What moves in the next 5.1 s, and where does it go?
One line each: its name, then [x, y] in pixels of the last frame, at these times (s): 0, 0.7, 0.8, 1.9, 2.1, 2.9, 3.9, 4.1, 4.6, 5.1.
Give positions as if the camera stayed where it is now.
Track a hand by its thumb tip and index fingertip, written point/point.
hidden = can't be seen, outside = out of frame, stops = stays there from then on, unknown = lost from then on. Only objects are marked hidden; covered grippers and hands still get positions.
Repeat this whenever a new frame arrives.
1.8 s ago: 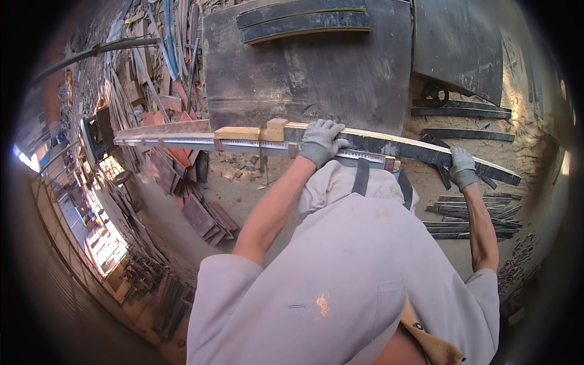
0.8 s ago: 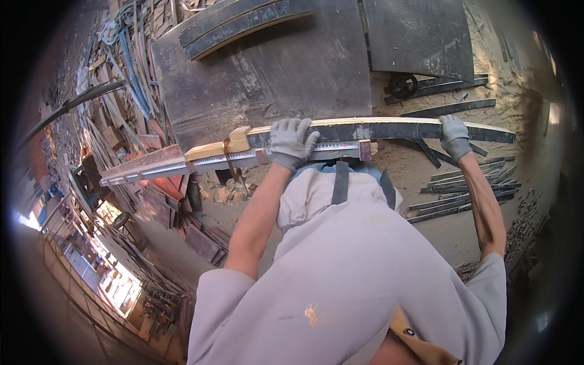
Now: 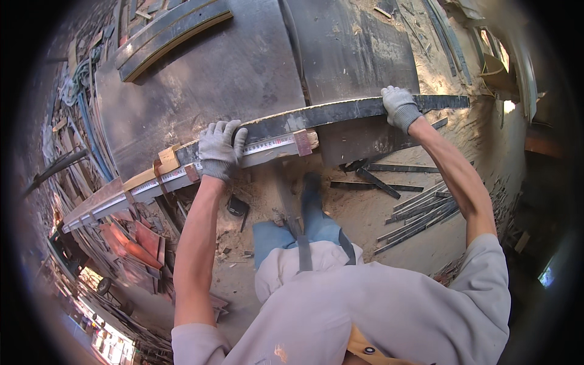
bundle of black-faced plywood strips: [321, 115] [310, 89] [309, 83] [300, 59] [298, 52] [397, 206] [377, 265] [369, 272] [322, 291] [313, 278]
medium-length stack of black plywood strips: hidden hidden hidden hidden hidden [244, 153] [225, 198] [225, 204] stops
left hand: [244, 130]/[238, 122] [235, 100]/[228, 97] [233, 92]/[228, 91] [227, 67]/[221, 70] [225, 60]/[219, 63] [255, 164]/[238, 143] [215, 222]/[216, 217] [219, 228]/[222, 230] [264, 296]/[265, 291] [256, 290]/[256, 287]
right hand: [394, 110]/[386, 96] [389, 88]/[379, 74] [387, 83]/[377, 68] [381, 58]/[372, 47] [378, 53]/[369, 40] [393, 222]/[404, 204] [375, 274]/[383, 261] [367, 280]/[374, 270] [323, 285]/[317, 277] [367, 259]/[366, 247]

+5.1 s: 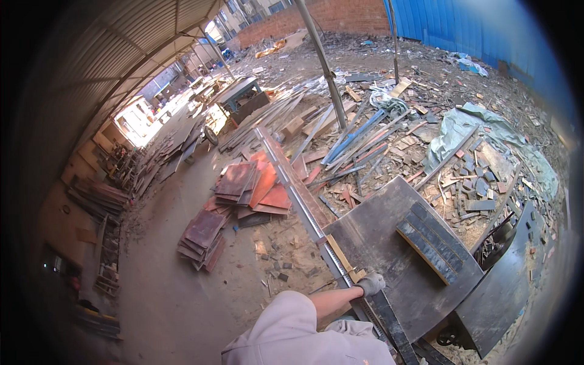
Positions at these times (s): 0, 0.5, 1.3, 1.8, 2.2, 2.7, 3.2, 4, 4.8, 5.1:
bundle of black-faced plywood strips: [394, 330] [395, 334] [396, 339] [395, 338] [393, 338] [410, 327] [408, 328] [449, 307] [490, 263] [498, 252]
left hand: [385, 285]/[381, 286] [387, 289]/[384, 289] [383, 323]/[391, 316] [383, 321]/[392, 314] [381, 323]/[390, 315] [399, 303]/[406, 297] [402, 304]/[409, 298] [445, 287]/[449, 282] [484, 242]/[484, 239] [491, 232]/[491, 229]
right hand: outside/[422, 358] [411, 364]/[424, 354] outside/[423, 362] outside outside outside outside [476, 351]/[471, 355] [504, 297]/[505, 290] [511, 285]/[513, 278]

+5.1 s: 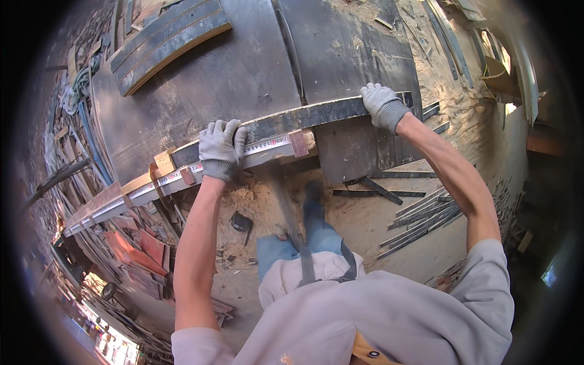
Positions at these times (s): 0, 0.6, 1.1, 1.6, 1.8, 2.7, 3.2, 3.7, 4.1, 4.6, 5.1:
bundle of black-faced plywood strips: [294, 120] [281, 92] [276, 79] [368, 135] [386, 187] [383, 255] [358, 247] [336, 261] [339, 263] [333, 264] [332, 264]
medium-length stack of black plywood strips: hidden hidden hidden [233, 93] [248, 131] [237, 229] [227, 215] [234, 218] stops
left hand: [243, 129]/[238, 123] [233, 99]/[229, 97] [227, 86]/[222, 85] [234, 87]/[224, 85] [261, 133]/[248, 118] [220, 245]/[222, 234] [240, 237]/[235, 229] [315, 278]/[309, 260] [298, 272]/[306, 263] [283, 278]/[287, 265] [272, 282]/[272, 269]
right hand: [376, 110]/[368, 96] [369, 83]/[360, 69] [364, 71]/[357, 58] [372, 157]/[378, 134] [383, 210]/[381, 193] [378, 270]/[380, 252] [368, 261]/[371, 248] [341, 256]/[341, 253] [345, 258]/[343, 254] [339, 261]/[337, 258] [339, 262]/[336, 257]

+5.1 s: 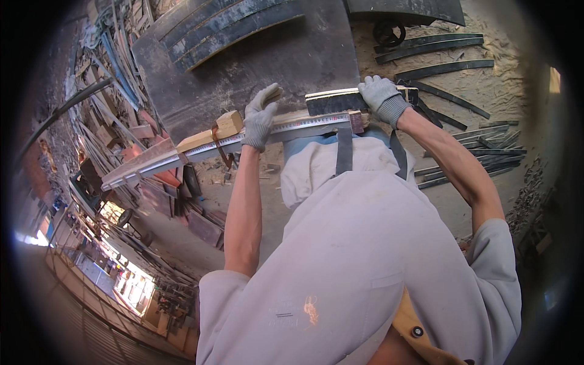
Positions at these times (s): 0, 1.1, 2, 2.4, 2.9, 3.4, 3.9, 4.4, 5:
bundle of black-faced plywood strips: [360, 99] [359, 100] [371, 92] [369, 39] outside outside outside hidden [451, 22]
short stack of black plywood offcuts: hidden hidden hidden hidden hidden hidden hidden outside [284, 37]
left hand: [274, 105]/[276, 86] [305, 108]/[303, 93] [343, 119]/[339, 82] [335, 64]/[330, 28] outside outside unknown
right hand: [370, 97]/[366, 90] [366, 93]/[365, 89] [387, 87]/[385, 80] [399, 37]/[398, 34] outside outside unknown

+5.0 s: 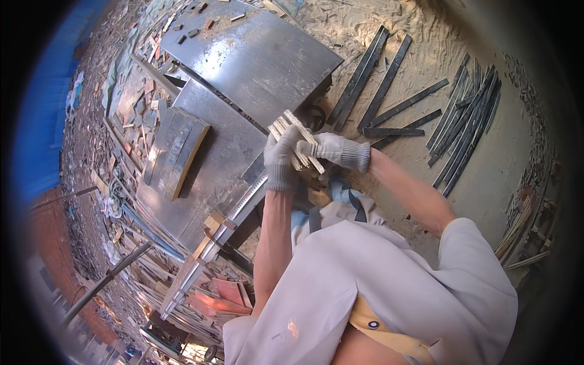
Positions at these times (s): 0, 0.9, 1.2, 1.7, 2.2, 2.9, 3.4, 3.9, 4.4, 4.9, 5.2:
bundle of black-faced plywood strips: [297, 141] [335, 228] [358, 234] [417, 235] [464, 209] [340, 297] [319, 323] [339, 275] [519, 203] [470, 217] hidden
short stack of black plywood offcuts: [255, 169] [255, 169] [255, 169] [255, 169] [255, 169] [255, 169] [255, 169] [255, 169] [255, 169] [341, 211] [328, 206]
left hand: [287, 127]/[291, 122] [331, 209]/[324, 196] [333, 231]/[343, 208] [327, 217]/[319, 210] [330, 214]/[315, 199] [320, 303]/[318, 289] [294, 327]/[294, 318] [299, 301]/[283, 303] [320, 204]/[309, 193] [342, 222]/[339, 216] [331, 222]/[318, 211]
right hand: [299, 143]/[302, 159] [341, 257]/[360, 204] [359, 244]/[358, 228] [420, 229]/[413, 229] [476, 210]/[460, 206] [345, 289]/[340, 294] [328, 321]/[329, 322] [356, 285]/[347, 271] [522, 208]/[517, 209] [478, 216]/[476, 221] [561, 225]/[560, 214]

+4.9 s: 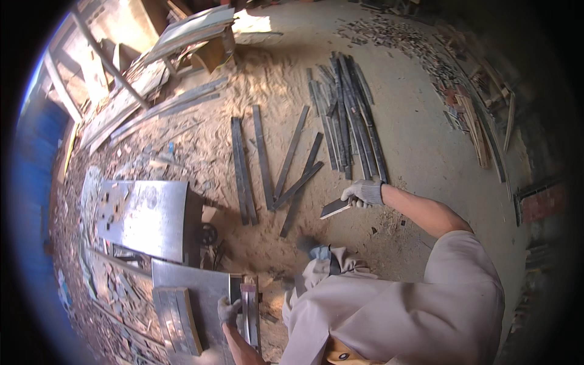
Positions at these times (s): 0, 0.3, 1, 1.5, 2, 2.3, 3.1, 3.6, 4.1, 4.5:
short stack of black plywood offcuts: [235, 292] [231, 291] [315, 235] [439, 208] [445, 190] stops
long black plywood strip: hidden hidden hidden hidden hidden [359, 89] [359, 89] [372, 126] [381, 111] [383, 107]
pair of long black plywood strips: hidden hidden hidden hidden hidden [372, 90] [372, 90] [378, 131] [372, 122] [370, 118]
left hand: [240, 299]/[238, 296] [237, 304]/[228, 302] [329, 258]/[323, 251] [313, 263]/[307, 266] [326, 248]/[315, 256] [326, 185]/[318, 191] [363, 166]/[354, 164] [362, 168]/[356, 168] [373, 159]/[372, 163] [385, 146]/[385, 154]
right hand: [343, 198]/[349, 202] [444, 73]/[434, 69] [330, 253]/[331, 251] [445, 194]/[440, 200] [416, 190]/[416, 194] [406, 172]/[409, 177] [391, 167]/[396, 167] [376, 164]/[380, 163] [374, 161]/[377, 163] [381, 146]/[380, 157]

